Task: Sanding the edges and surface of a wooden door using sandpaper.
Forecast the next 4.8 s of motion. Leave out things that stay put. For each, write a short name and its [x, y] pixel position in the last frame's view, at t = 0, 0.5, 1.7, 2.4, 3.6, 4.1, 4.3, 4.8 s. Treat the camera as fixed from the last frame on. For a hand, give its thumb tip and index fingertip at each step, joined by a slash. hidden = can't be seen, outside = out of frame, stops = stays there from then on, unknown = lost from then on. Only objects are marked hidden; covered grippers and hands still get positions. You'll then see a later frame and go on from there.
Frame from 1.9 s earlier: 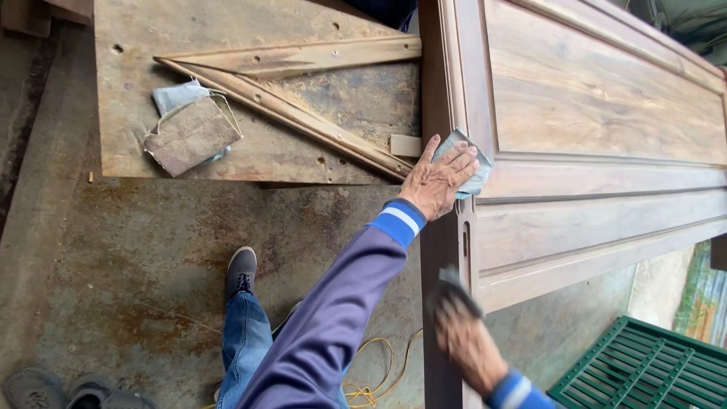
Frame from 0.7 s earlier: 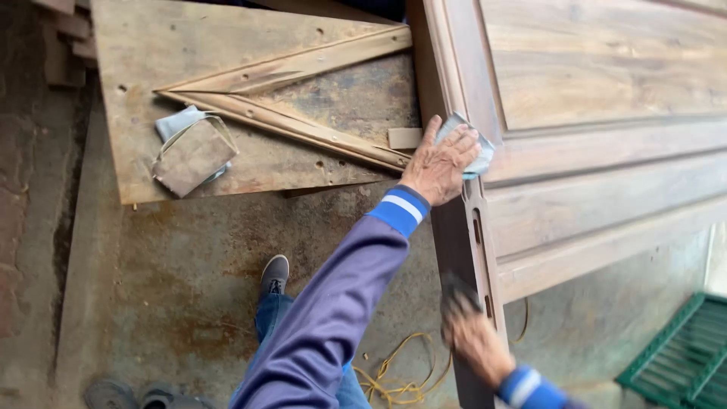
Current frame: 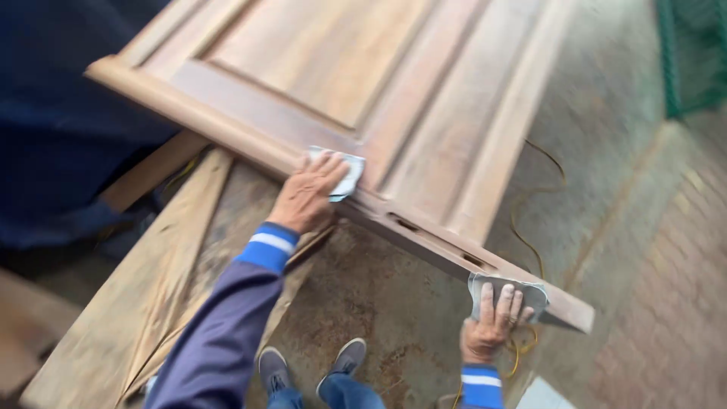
light blue folded sandpaper: [338, 173] [362, 169] [360, 173] [355, 173] [330, 172] [319, 180] stops
gray folded sandpaper: [507, 298] [460, 269] [555, 310] [456, 291] [393, 248] [481, 304] [409, 265] [400, 263]
left hand: [325, 197]/[344, 165] [363, 181]/[371, 163] [368, 185]/[365, 166] [360, 179]/[360, 165] [332, 176]/[340, 162] [321, 190]/[325, 172] [313, 193]/[320, 171] [318, 198]/[326, 176]
right hand: [481, 308]/[489, 285] [465, 266]/[472, 271] [532, 300]/[526, 297] [497, 290]/[496, 288] [384, 255]/[390, 251] [480, 326]/[464, 303] [422, 287]/[413, 272] [415, 291]/[402, 272]

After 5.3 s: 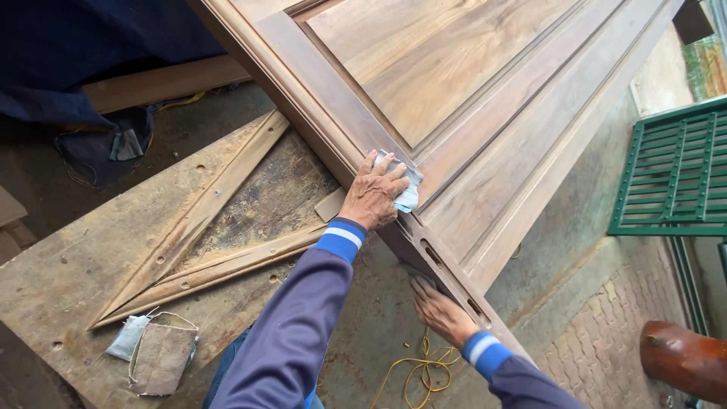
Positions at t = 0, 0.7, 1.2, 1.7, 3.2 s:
light blue folded sandpaper: [399, 182] [402, 186] [404, 183] [410, 183] [421, 232]
gray folded sandpaper: [420, 277] [401, 232] [397, 235] [419, 266] [491, 337]
left hand: [393, 196]/[406, 180] [394, 198]/[408, 184] [395, 196]/[411, 180] [398, 195]/[421, 176] [414, 251]/[429, 220]
right hand: [426, 311]/[421, 289] [394, 265]/[391, 243] [398, 270]/[394, 248] [426, 298]/[424, 279] [492, 357]/[486, 344]

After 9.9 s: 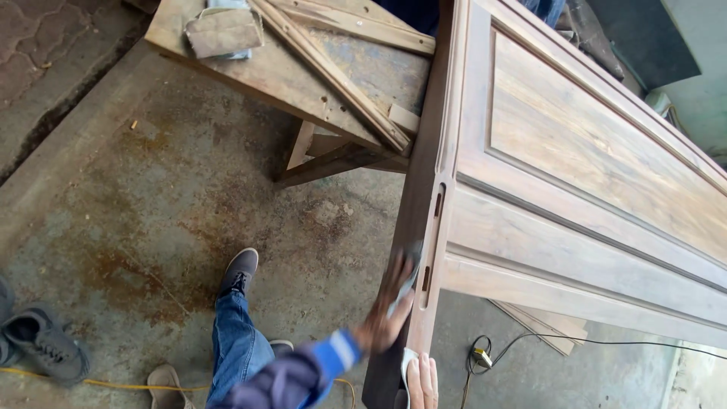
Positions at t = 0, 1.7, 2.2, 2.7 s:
light blue folded sandpaper: [407, 276] [435, 135] [425, 143] [408, 299]
left hand: [407, 298]/[408, 261] [436, 152]/[434, 125] [426, 156]/[425, 133] [408, 301]/[409, 263]

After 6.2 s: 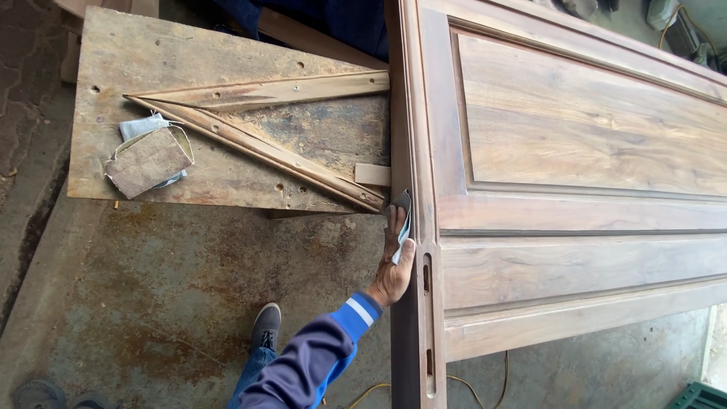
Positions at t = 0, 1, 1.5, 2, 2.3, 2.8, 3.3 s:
light blue folded sandpaper: [402, 224] [407, 177] [411, 202] [416, 329] [415, 389] [394, 405] outside
left hand: [407, 247]/[400, 212] [417, 199]/[405, 165] [422, 227]/[410, 190] [426, 353]/[414, 307] outside/[415, 367] outside/[392, 392] outside

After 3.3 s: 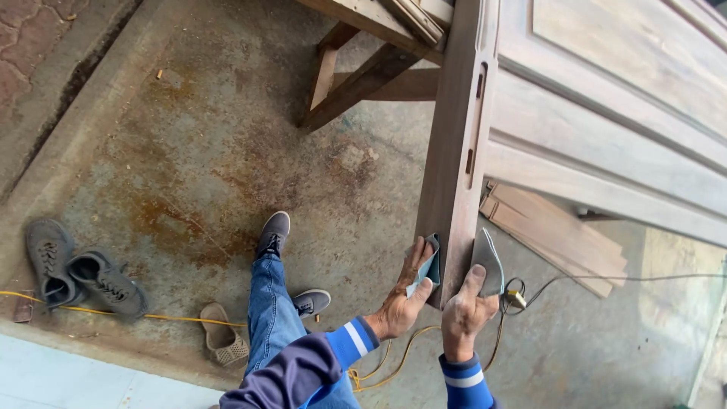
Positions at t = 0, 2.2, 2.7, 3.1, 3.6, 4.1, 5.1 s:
light blue folded sandpaper: [427, 264] [478, 112] [453, 64] [461, 81] [452, 217] [451, 271] [442, 245]
gray folded sandpaper: [486, 262] hidden hidden hidden [495, 268] [500, 268] [465, 287]
left hand: [428, 284]/[425, 247] [485, 118]/[476, 97] [465, 69]/[458, 88] [469, 96]/[464, 90] [457, 237]/[452, 204] [454, 290]/[450, 251] [434, 269]/[432, 237]

